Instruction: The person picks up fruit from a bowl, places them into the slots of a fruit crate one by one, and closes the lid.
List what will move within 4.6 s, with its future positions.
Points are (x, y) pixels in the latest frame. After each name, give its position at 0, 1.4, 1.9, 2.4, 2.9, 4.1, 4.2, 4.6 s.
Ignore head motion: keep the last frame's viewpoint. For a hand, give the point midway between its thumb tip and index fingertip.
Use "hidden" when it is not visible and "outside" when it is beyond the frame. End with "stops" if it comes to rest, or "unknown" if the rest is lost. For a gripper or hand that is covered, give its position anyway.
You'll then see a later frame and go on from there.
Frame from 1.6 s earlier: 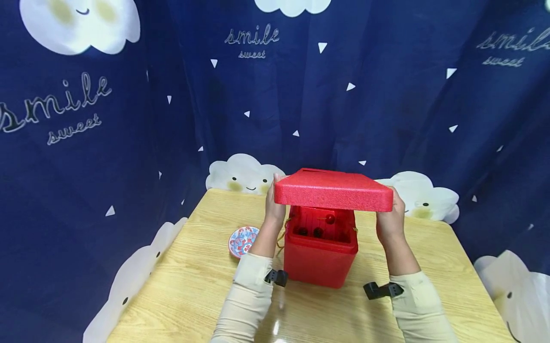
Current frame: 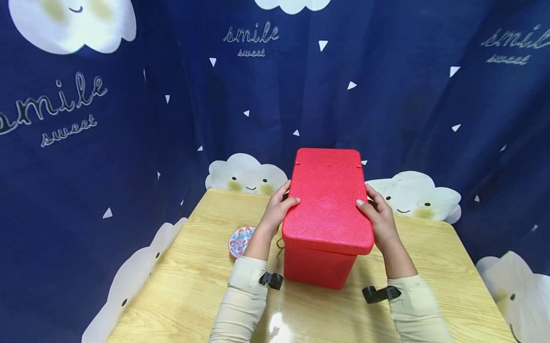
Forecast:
right hand: (365, 191) (359, 202) (358, 202) (358, 204) (356, 205) (358, 207) (358, 206) (354, 193)

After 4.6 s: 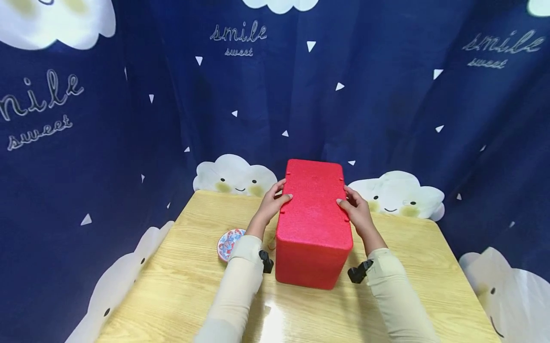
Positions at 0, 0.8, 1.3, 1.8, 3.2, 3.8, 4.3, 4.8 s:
left hand: (291, 188) (295, 180) (296, 181) (295, 182) (297, 179) (296, 179) (294, 198) (291, 212)
right hand: (343, 193) (342, 183) (341, 185) (340, 187) (339, 183) (340, 183) (343, 198) (344, 207)

